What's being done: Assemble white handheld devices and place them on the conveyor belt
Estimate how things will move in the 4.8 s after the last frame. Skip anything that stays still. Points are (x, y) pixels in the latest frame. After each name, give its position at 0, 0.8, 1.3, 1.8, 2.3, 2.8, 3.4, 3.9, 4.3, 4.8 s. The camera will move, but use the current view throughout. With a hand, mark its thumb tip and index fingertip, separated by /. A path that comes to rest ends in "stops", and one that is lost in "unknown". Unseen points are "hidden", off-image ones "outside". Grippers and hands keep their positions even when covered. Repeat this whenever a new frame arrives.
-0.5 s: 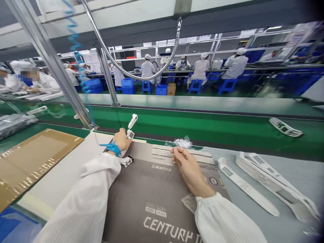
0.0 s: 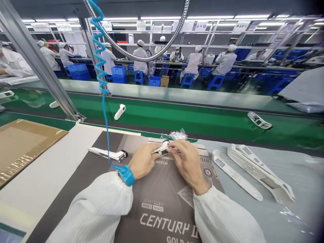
white handheld device body: (161, 148) (159, 142) (147, 139) (154, 140) (164, 143) (184, 157) (171, 146) (137, 110) stops
white handheld device body: (108, 155) (108, 155) (108, 155) (108, 155) (108, 155) (108, 155) (108, 155) (108, 155) (110, 159) (124, 152)
white plastic front cover: (236, 175) (236, 175) (236, 175) (203, 162) (167, 147) (185, 161) (171, 149) (137, 108) stops
left hand: (161, 155)/(169, 147) (159, 148)/(163, 141) (151, 138)/(149, 133) (158, 139)/(159, 138) (166, 149)/(167, 142) (180, 167)/(170, 159) (171, 153)/(167, 142) (133, 119)/(134, 118) (108, 160)/(110, 155) (125, 158)/(121, 156)
right hand: (169, 148)/(168, 147) (169, 142)/(169, 147) (203, 139)/(203, 141) unknown

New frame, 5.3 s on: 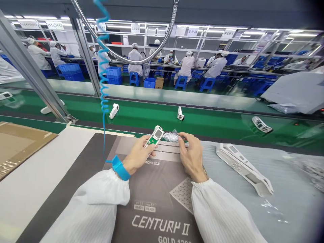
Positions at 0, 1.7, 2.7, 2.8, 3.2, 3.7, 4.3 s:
white handheld device body: (153, 138) hidden (150, 138) (150, 136) (159, 143) (161, 144) (162, 147)
white handheld device body: (180, 113) (106, 141) stops
white plastic front cover: (245, 163) (245, 163) (223, 167) (198, 158) (159, 150) stops
right hand: (180, 138)/(177, 134) (125, 138)/(121, 136) (253, 168)/(250, 168) (218, 156)/(215, 155) (167, 145)/(164, 143) (172, 143)/(167, 139) (171, 139)/(163, 141)

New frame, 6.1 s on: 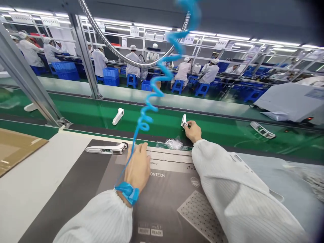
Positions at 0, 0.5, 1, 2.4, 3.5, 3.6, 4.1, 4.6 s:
white handheld device body: (185, 122) (171, 165) (146, 154) (147, 149) (182, 166) (181, 168) (194, 177) (177, 171)
white plastic front cover: (240, 163) (240, 163) (240, 163) (209, 151) (174, 165) (173, 167) (187, 177) (173, 171)
left hand: (148, 155)/(148, 144) (161, 159)/(163, 152) (148, 152)/(148, 150) (153, 144)/(152, 142) (170, 167)/(164, 157) (169, 167)/(165, 153) (177, 180)/(167, 168) (178, 167)/(172, 152)
right hand: (185, 125)/(186, 122) (183, 144)/(175, 140) (176, 152)/(173, 156) (210, 152)/(209, 151) (189, 148)/(179, 152) (185, 149)/(176, 152) (193, 149)/(184, 154) (173, 153)/(167, 155)

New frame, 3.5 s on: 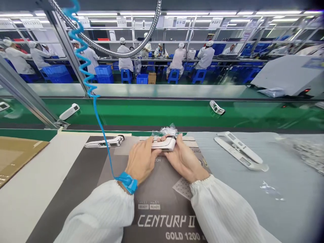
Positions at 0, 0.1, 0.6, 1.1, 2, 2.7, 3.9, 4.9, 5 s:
white handheld device body: (104, 142) (104, 142) (104, 142) (104, 142) (101, 132) (153, 145) (126, 131) (137, 136) (131, 135)
white handheld device body: (163, 144) (162, 145) (176, 152) (159, 148) (74, 113) stops
white plastic front cover: (164, 147) (162, 149) (176, 156) (160, 151) (74, 112) stops
white plastic front cover: (236, 155) (236, 155) (236, 155) (236, 155) (236, 155) (236, 155) (236, 155) (153, 159) (150, 151)
left hand: (163, 151)/(158, 144) (162, 151)/(159, 140) (170, 161)/(162, 153) (169, 149)/(163, 137) (111, 126)/(110, 127) (148, 145)/(149, 140) (133, 129)/(132, 130) (147, 139)/(141, 137) (143, 138)/(137, 137)
right hand: (180, 132)/(170, 136) (177, 133)/(167, 137) (184, 133)/(174, 138) (164, 138)/(159, 140) (168, 137)/(167, 135) (169, 137)/(169, 134) (182, 130)/(183, 130) (154, 157)/(149, 147) (156, 157)/(153, 141)

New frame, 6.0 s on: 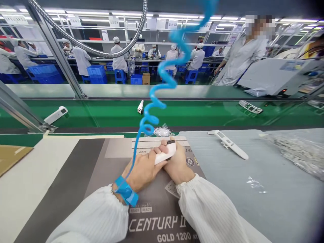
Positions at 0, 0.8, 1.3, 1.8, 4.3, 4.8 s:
white handheld device body: (165, 153) (132, 141) (103, 107) (99, 109) hidden hidden
white handheld device body: (140, 107) (140, 107) (140, 107) (144, 105) hidden (135, 137)
white plastic front cover: (166, 156) (131, 140) (102, 106) (99, 107) hidden hidden
white plastic front cover: (231, 144) (231, 144) (231, 144) (231, 144) (228, 153) (227, 154)
left hand: (164, 162)/(156, 154) (131, 140)/(129, 140) (121, 112)/(117, 108) (138, 118)/(134, 112) unknown
right hand: (172, 132)/(163, 143) (159, 134)/(155, 135) (156, 136)/(154, 136) (168, 130)/(156, 135) (232, 152)/(229, 148) (228, 152)/(225, 148)

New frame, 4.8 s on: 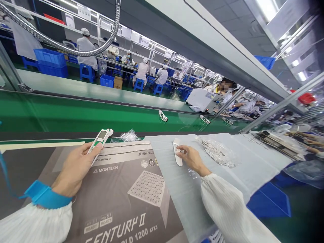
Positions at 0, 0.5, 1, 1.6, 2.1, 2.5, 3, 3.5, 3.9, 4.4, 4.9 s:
white handheld device body: (100, 142) (99, 144) (106, 141) (117, 147) (124, 150) (112, 154) (71, 116) (42, 115) stops
white handheld device body: (163, 115) (163, 115) (163, 115) (163, 115) (163, 115) (163, 115) (163, 115) (163, 115) (121, 113) (81, 139) (78, 145)
white plastic front cover: (178, 153) (177, 152) (148, 144) (118, 151) (125, 153) (112, 157) (72, 115) (42, 115) stops
left hand: (105, 142)/(103, 143) (108, 143)/(106, 147) (106, 141)/(109, 142) (115, 154)/(117, 145) (124, 158)/(117, 155) (125, 154)/(123, 143) (66, 123)/(65, 117) (88, 149)/(85, 135) (91, 150)/(92, 138) (99, 143)/(98, 135) (98, 147)/(101, 148)
right hand: (178, 151)/(177, 149) (178, 143)/(179, 144) (153, 135)/(154, 138) (122, 147)/(121, 141) (134, 137)/(127, 143) (122, 143)/(117, 146) (125, 141)/(122, 142) (127, 138)/(128, 137) (127, 118)/(129, 115) (112, 122)/(111, 122) (120, 143)/(119, 147)

